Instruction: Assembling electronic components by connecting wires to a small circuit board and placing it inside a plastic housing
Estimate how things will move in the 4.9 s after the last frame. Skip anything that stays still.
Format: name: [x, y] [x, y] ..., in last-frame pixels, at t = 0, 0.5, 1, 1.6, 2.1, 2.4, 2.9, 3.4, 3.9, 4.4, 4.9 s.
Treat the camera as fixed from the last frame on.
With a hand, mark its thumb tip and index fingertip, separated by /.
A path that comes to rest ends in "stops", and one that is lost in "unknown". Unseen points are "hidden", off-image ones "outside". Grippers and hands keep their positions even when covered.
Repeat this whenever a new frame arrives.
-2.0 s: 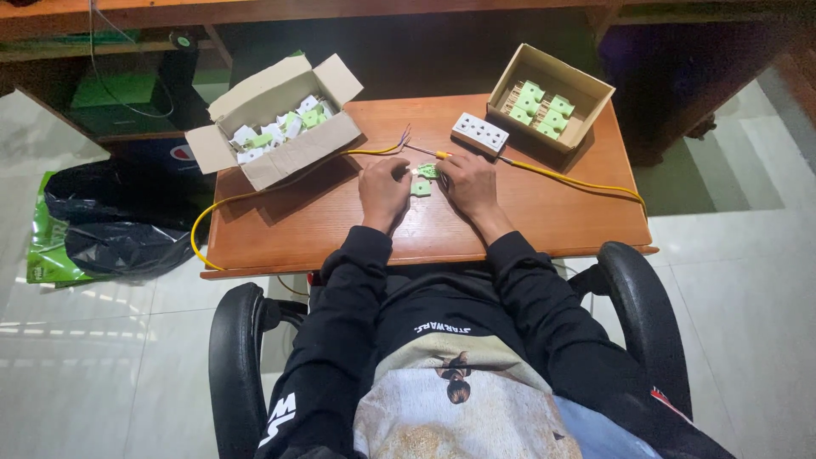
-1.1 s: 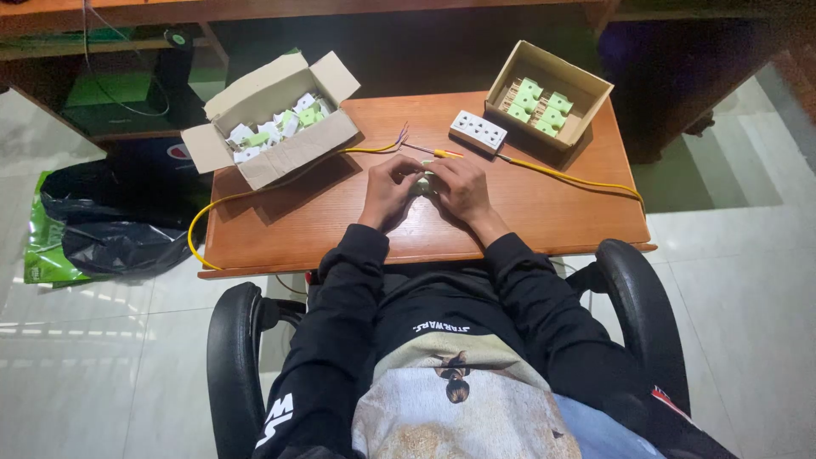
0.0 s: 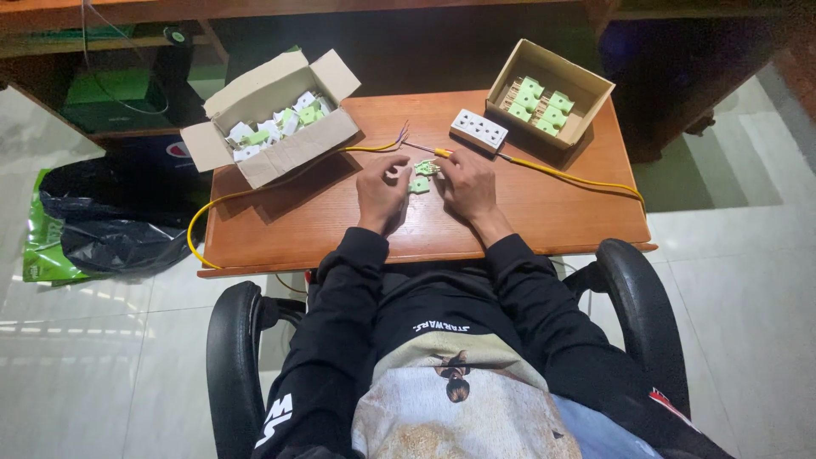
green plug with metal prongs: [426, 168] [428, 166] [433, 163] [424, 161] [415, 164] [411, 154] [416, 157] [434, 163] [432, 166] [450, 160] [448, 161]
green plug cover: [418, 185] [421, 171] [429, 165] [423, 159] hidden hidden hidden hidden hidden hidden hidden
left hand: [412, 169]/[410, 157] [423, 183]/[420, 161] [430, 173]/[431, 157] [424, 174]/[421, 150] [415, 169]/[417, 157] [411, 164]/[416, 150] [427, 171]/[419, 154] [439, 174]/[432, 162] [440, 180]/[437, 167] [407, 163]/[411, 154] [412, 146]/[407, 148]
right hand: [434, 169]/[436, 165] [459, 157]/[448, 149] [455, 155]/[450, 144] [439, 171]/[439, 163] [423, 190]/[422, 183] [425, 190]/[426, 185] [428, 184]/[432, 180] [432, 170]/[434, 169] [432, 169]/[436, 162] [444, 160]/[452, 132] [442, 162]/[449, 134]

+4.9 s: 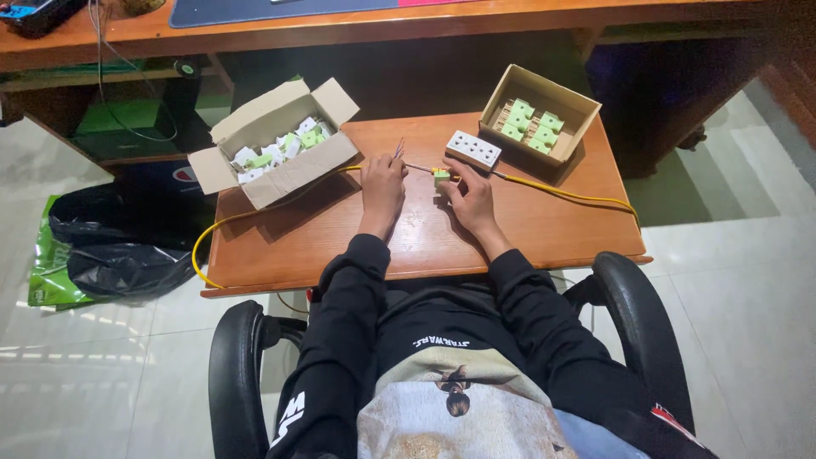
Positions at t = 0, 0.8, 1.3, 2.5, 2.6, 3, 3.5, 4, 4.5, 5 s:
green plug with metal prongs: [441, 180] [453, 169] [450, 172] [433, 184] [432, 184] [417, 175] [404, 169] stops
left hand: [407, 167]/[403, 169] [413, 188]/[409, 178] [425, 201]/[425, 195] [432, 189]/[433, 176] [432, 193]/[432, 176] [422, 184]/[417, 172] [412, 178]/[400, 168] [403, 170]/[392, 161] [406, 174]/[395, 165] [408, 176]/[397, 167]
right hand: [435, 181]/[442, 155] [449, 170]/[458, 146] [447, 174]/[455, 150] [426, 188]/[430, 172] [427, 187]/[430, 172] [439, 175]/[444, 163] [448, 176]/[448, 169] [457, 172]/[449, 170] [439, 183]/[437, 172] [441, 180]/[452, 177]

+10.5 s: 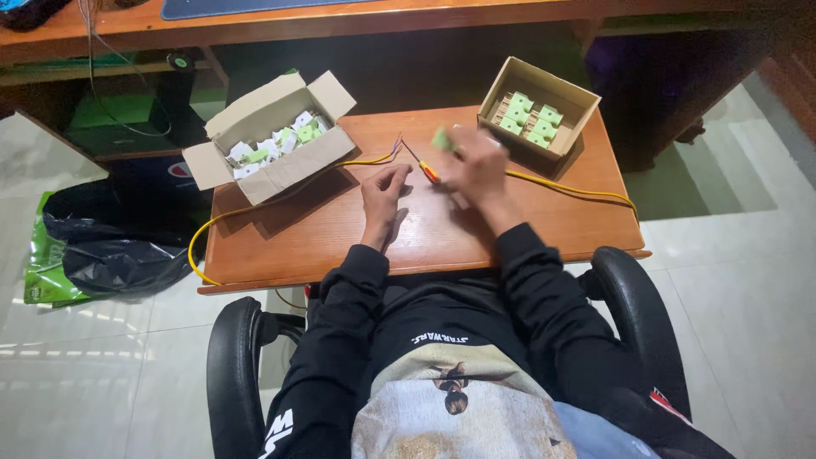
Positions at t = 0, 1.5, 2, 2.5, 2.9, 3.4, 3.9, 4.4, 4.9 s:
green plug with metal prongs: [442, 139] hidden [521, 116] stops
yellow and red screwdriver: [426, 170] [426, 170] [426, 170] [426, 170] [426, 170] [433, 173] [452, 177] [450, 179] [446, 182]
green plug with metal prongs: hidden hidden hidden [311, 123] [390, 149] [401, 168] [398, 167] [410, 172] [429, 186]
left hand: [410, 168]/[412, 167] [353, 144]/[345, 124] [317, 137]/[312, 126] [312, 133]/[313, 116] [398, 168]/[385, 121] [414, 183]/[402, 154] [392, 167]/[397, 153] [410, 182]/[405, 174] [411, 193]/[403, 157]
right hand: [441, 150]/[445, 130] [497, 117]/[492, 104] [447, 176]/[444, 167] [447, 178]/[444, 168] [442, 180]/[441, 167] [432, 188]/[433, 179] [467, 173]/[455, 157] [469, 176]/[451, 159] [462, 176]/[442, 162]

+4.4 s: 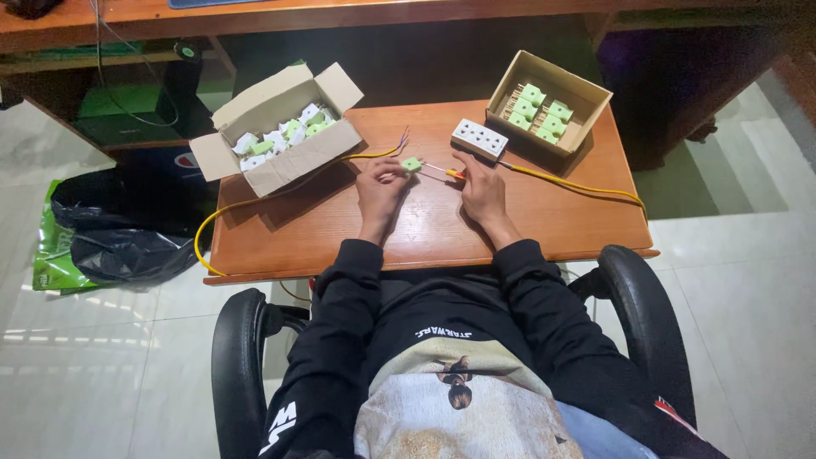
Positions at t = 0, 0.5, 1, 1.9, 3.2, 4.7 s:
green plug with metal prongs: [411, 164] [430, 179] [440, 183] [423, 181] [412, 165] [414, 166]
left hand: [410, 175]/[406, 166] [412, 185]/[405, 150] [435, 195]/[439, 176] [427, 191]/[426, 169] [421, 173]/[413, 168] [418, 179]/[412, 172]
right hand: [470, 169]/[452, 152] [463, 169]/[444, 155] [484, 157]/[472, 140] [467, 157]/[462, 158] [449, 171]/[455, 162] [458, 171]/[458, 169]

